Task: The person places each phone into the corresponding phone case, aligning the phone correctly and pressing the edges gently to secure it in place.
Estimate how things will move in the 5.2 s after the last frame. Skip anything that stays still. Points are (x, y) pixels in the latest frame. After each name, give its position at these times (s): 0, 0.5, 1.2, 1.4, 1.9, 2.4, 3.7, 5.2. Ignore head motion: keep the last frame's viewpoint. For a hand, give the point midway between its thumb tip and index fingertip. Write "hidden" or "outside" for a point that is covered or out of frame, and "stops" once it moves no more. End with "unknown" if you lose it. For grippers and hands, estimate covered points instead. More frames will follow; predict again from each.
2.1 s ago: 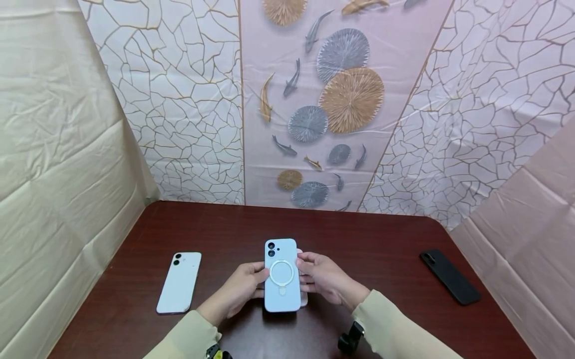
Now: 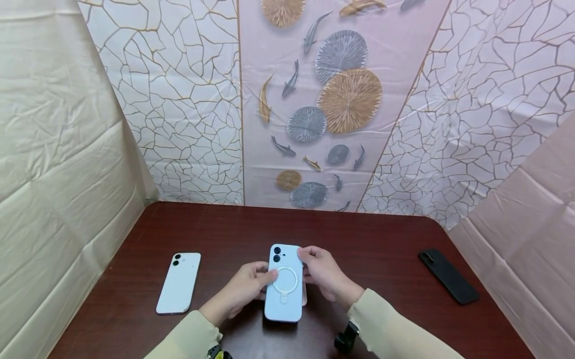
light blue phone case with ring: (284, 282) (282, 288) (280, 290) (280, 290) (284, 285) (289, 279) (289, 270) (285, 288)
left hand: (284, 267) (277, 254) (274, 256) (275, 256) (282, 261) (287, 268) (289, 276) (284, 257)

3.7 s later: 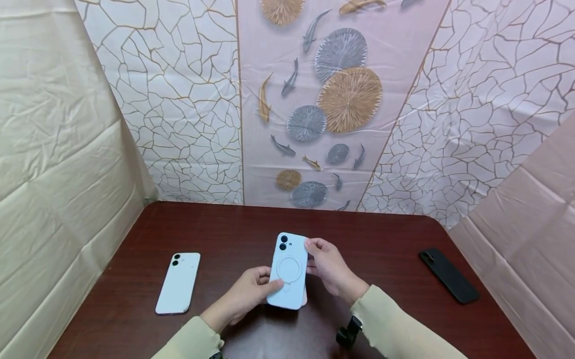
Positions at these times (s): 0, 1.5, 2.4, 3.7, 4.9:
light blue phone case with ring: (288, 270) (285, 288) (283, 286) (275, 271) (273, 267)
left hand: (289, 276) (284, 257) (281, 258) (268, 249) (265, 244)
right hand: (309, 241) (293, 253) (292, 252) (288, 273) (284, 283)

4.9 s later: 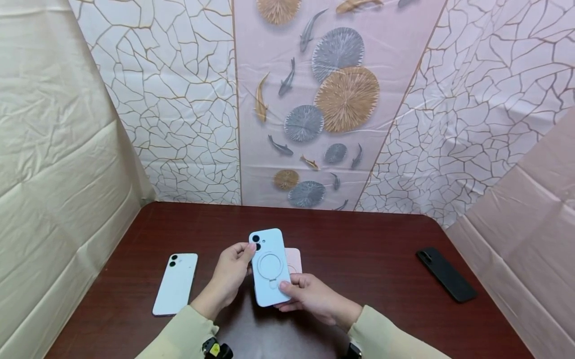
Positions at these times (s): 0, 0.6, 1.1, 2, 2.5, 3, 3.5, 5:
light blue phone case with ring: (270, 267) (272, 267) (276, 265) (280, 255) (285, 248) (286, 257) (288, 260) (317, 270)
left hand: (262, 244) (263, 245) (269, 247) (278, 262) (283, 271) (284, 282) (284, 267) (312, 262)
right hand: (282, 284) (285, 274) (289, 271) (293, 261) (296, 255) (299, 253) (299, 252) (328, 256)

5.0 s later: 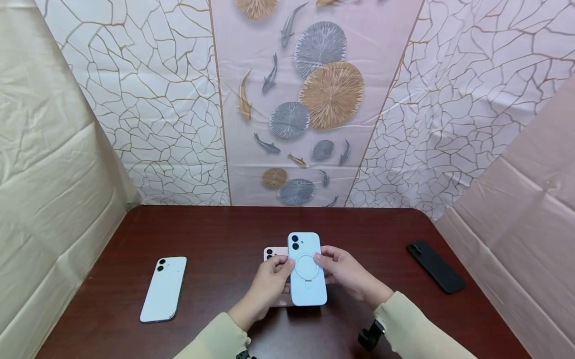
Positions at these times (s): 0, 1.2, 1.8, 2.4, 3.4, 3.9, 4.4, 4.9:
light blue phone case with ring: (306, 268) (323, 270) stops
left hand: (301, 260) (315, 263) (325, 274) (324, 281) (323, 289) (324, 288) (323, 290) (294, 263)
right hand: (318, 254) (337, 255) (338, 261) (334, 265) (336, 265) (335, 266) (335, 266) (353, 242)

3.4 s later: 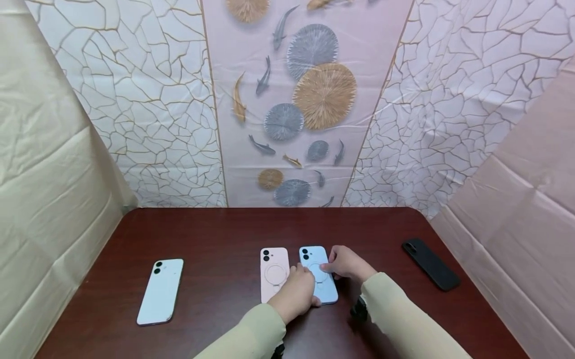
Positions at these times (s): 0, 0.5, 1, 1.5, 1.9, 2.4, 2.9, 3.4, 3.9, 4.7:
left hand: (320, 289) (320, 288) (319, 289) (290, 262) (236, 257) (189, 266) (179, 272) (175, 283) (172, 285) unknown
right hand: (332, 265) (331, 265) (331, 265) (348, 241) (377, 240) (416, 245) (430, 253) (429, 253) (428, 256) (431, 252)

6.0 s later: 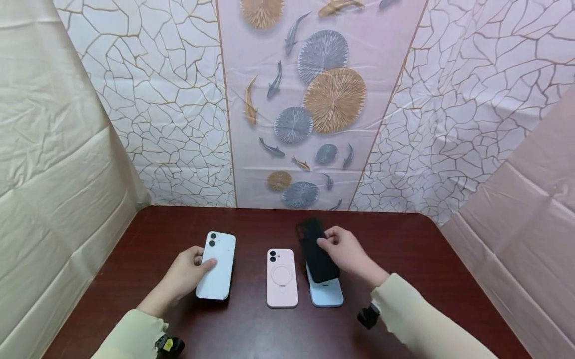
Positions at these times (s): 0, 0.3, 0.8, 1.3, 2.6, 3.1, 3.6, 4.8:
white phone: (216, 265) (228, 266) (244, 271) (244, 273) hidden hidden hidden hidden
black phone case: (318, 250) (292, 254) (275, 264) (265, 271) (256, 275) (255, 276) (256, 284) (251, 286)
left hand: (220, 257) (229, 259) (242, 265) (250, 265) (257, 265) (257, 267) (258, 272) (255, 274)
right hand: (328, 239) (303, 244) (288, 250) (281, 259) (274, 259) (274, 261) (278, 250) (273, 252)

